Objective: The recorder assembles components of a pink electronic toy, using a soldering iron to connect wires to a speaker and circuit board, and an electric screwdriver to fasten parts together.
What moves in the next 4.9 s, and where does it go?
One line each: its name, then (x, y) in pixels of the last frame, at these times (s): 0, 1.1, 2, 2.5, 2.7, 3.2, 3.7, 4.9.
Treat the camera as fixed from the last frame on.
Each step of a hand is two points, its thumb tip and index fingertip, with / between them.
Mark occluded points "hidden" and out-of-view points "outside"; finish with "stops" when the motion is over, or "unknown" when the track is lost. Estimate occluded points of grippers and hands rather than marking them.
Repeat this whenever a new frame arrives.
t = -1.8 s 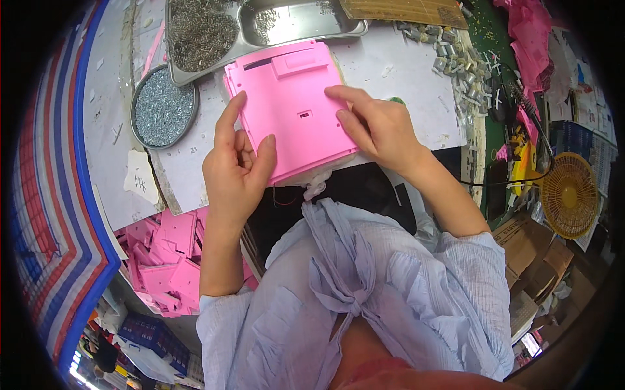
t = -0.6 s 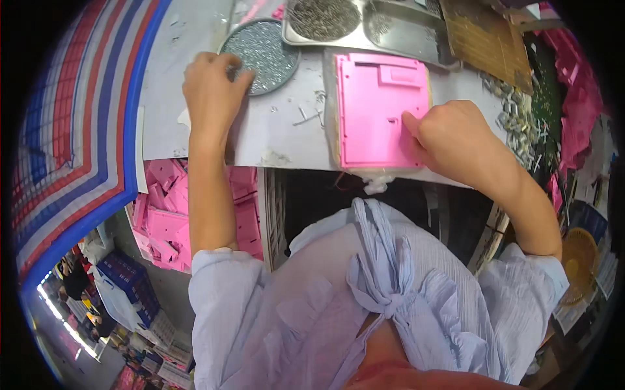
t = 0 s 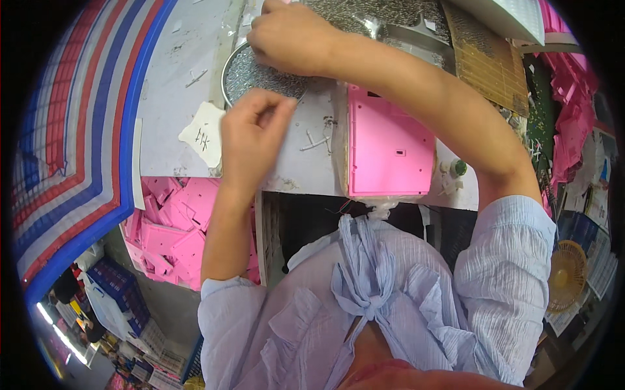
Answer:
left hand: (289, 103)/(283, 105) (258, 98)/(247, 97) (400, 166)/(397, 161) (394, 172)/(398, 155) (289, 94)/(274, 80) (252, 91)/(246, 91) (371, 159)/(375, 151) (263, 76)/(257, 71)
right hand: (265, 53)/(268, 47) (364, 60)/(363, 47) (419, 115)/(417, 104) (424, 149)/(422, 139) (425, 151)/(424, 139) (430, 149)/(425, 136) unknown

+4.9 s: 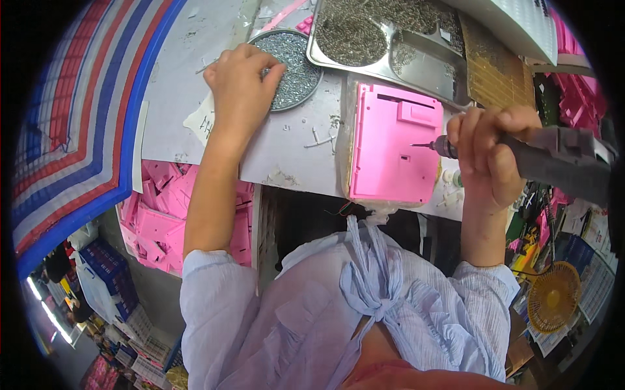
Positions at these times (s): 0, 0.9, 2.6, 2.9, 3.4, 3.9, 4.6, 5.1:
gray electric screwdriver: (542, 161) (503, 273) (534, 216) (515, 232) (529, 202) (487, 58) (482, 80) (498, 131)
left hand: (278, 70)/(273, 63) (395, 181)/(393, 175) (398, 182)/(393, 177) (400, 184)/(396, 177) (386, 178)/(390, 172) (285, 85)/(279, 82) (297, 87)/(294, 79) (351, 143)/(346, 127)
right hand: (503, 171)/(501, 108) (440, 240)/(455, 233) (472, 215)/(480, 192) (449, 220)/(462, 196) (505, 247)/(493, 194) (413, 47)/(411, 39) (369, 84)/(388, 82) (410, 126)/(412, 94)

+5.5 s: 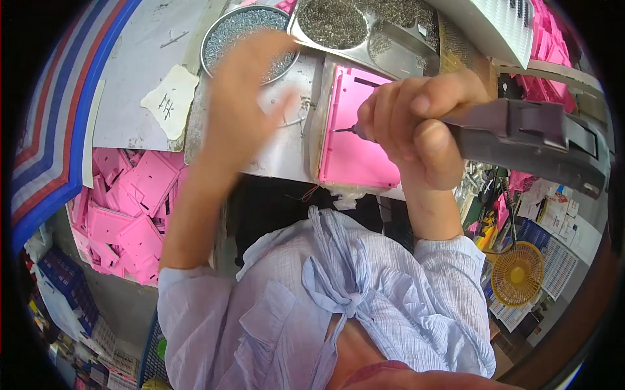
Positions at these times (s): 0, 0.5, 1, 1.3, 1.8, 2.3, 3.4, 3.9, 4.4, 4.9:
closed pink toy casing: (363, 130) (363, 130) (363, 130) (363, 130) (363, 130) (363, 130) (368, 129) (369, 130) (373, 138) (109, 257)
gray electric screwdriver: (498, 135) (461, 169) (500, 188) (495, 212) (485, 230) (423, 249) (526, 158) (505, 191) (549, 191) (540, 146)
left hand: (290, 82)/(290, 56) (255, 52)/(246, 52) (314, 130)/(301, 124) (323, 173)/(325, 165) (335, 189)/(333, 159) (321, 197)/(342, 145) (369, 149)/(385, 131) (372, 151)/(386, 134) (350, 123)/(354, 89) (107, 270)/(109, 285)
right hand: (417, 132)/(411, 101) (334, 158)/(355, 148) (434, 204)/(434, 152) (440, 231)/(440, 177) (407, 239)/(419, 196) (317, 209)/(341, 201) (489, 133)/(497, 127) (451, 167)/(454, 155) (543, 185)/(546, 167) (528, 146)/(525, 127)

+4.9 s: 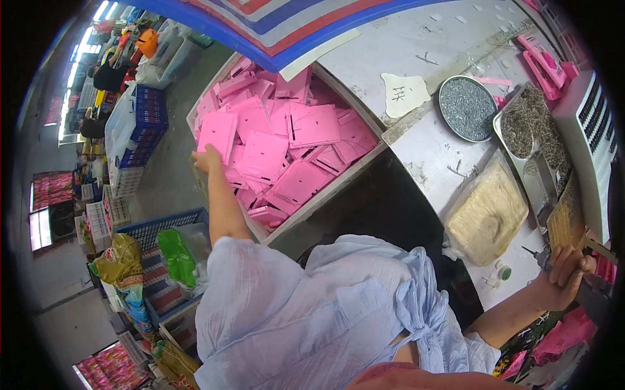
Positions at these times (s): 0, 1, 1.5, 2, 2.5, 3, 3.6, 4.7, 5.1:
gray electric screwdriver: (584, 283) (604, 262) hidden hidden hidden hidden hidden hidden hidden
open pink casing with circuit board: (540, 58) (546, 61) (510, 8) (516, 200) (491, 207) (495, 213) (492, 211) stops
left hand: (207, 141)/(194, 151) (536, 66)/(539, 47) outside (439, 258)/(450, 256) (454, 240)/(469, 236) (466, 252)/(484, 240) (443, 241)/(453, 240) (432, 229)/(441, 225) (427, 232)/(436, 227)
right hand: (578, 274)/(582, 259) (574, 248)/(592, 234) (542, 258)/(553, 250) (503, 232)/(518, 202) (503, 214)/(509, 228) (496, 241)/(521, 223) (458, 246)/(473, 229) (595, 208)/(598, 205) (584, 144)/(588, 145)

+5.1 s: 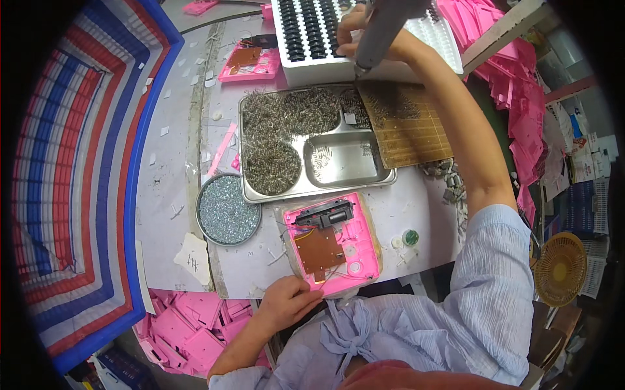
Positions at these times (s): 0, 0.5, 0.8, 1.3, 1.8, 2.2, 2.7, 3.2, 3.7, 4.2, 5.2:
left hand: (319, 301)/(318, 295) (316, 293)/(315, 286) (316, 295)/(315, 288) (314, 295)/(315, 287) (307, 297)/(310, 289) (302, 298)/(306, 289) (309, 299)/(312, 290) (302, 295)/(307, 289) (275, 273)/(283, 265) (269, 260)/(274, 255) (306, 284)/(310, 278)
right hand: (340, 52)/(344, 45) (386, 27)/(385, 23) (375, 262)/(373, 258) (359, 269)/(360, 261) (462, 215)/(462, 206) (462, 216)/(460, 207) (430, 200)/(427, 187) (451, 221)/(448, 205) (541, 318)/(542, 315) (522, 311)/(523, 309) (569, 268)/(573, 250)

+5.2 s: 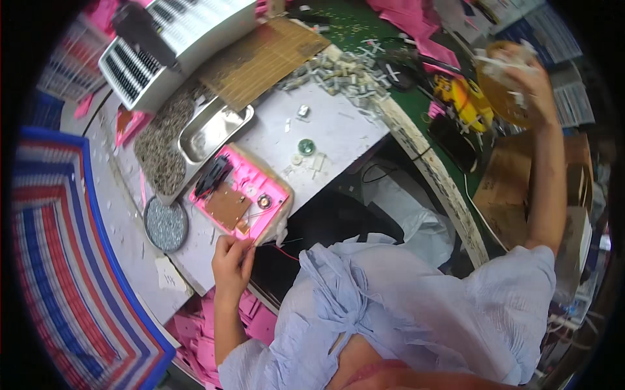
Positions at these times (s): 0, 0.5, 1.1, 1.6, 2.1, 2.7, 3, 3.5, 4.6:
handful of white plastic parts: (508, 70) (265, 126) (268, 111) stops
single white plastic part: hidden hidden hidden (302, 128) (290, 134) (289, 137) (281, 130) (274, 199) (284, 155)
small metal spring: hidden hidden hidden hidden hidden hidden hidden (265, 208) (271, 169)
left hand: (251, 248)/(248, 241) (257, 256)/(252, 246) (249, 256)/(245, 242) (202, 139)/(197, 139) (213, 141)/(205, 143) (207, 141)/(201, 139) (202, 139)/(199, 134) (259, 213)/(268, 206) (245, 191)/(242, 187)
right hand: (508, 65)/(500, 47) (288, 135)/(260, 126) (275, 149)/(265, 144) (301, 132)/(287, 127) (282, 147)/(278, 134) (281, 151)/(277, 137) (278, 143)/(268, 129) (289, 200)/(269, 192) (293, 160)/(280, 153)

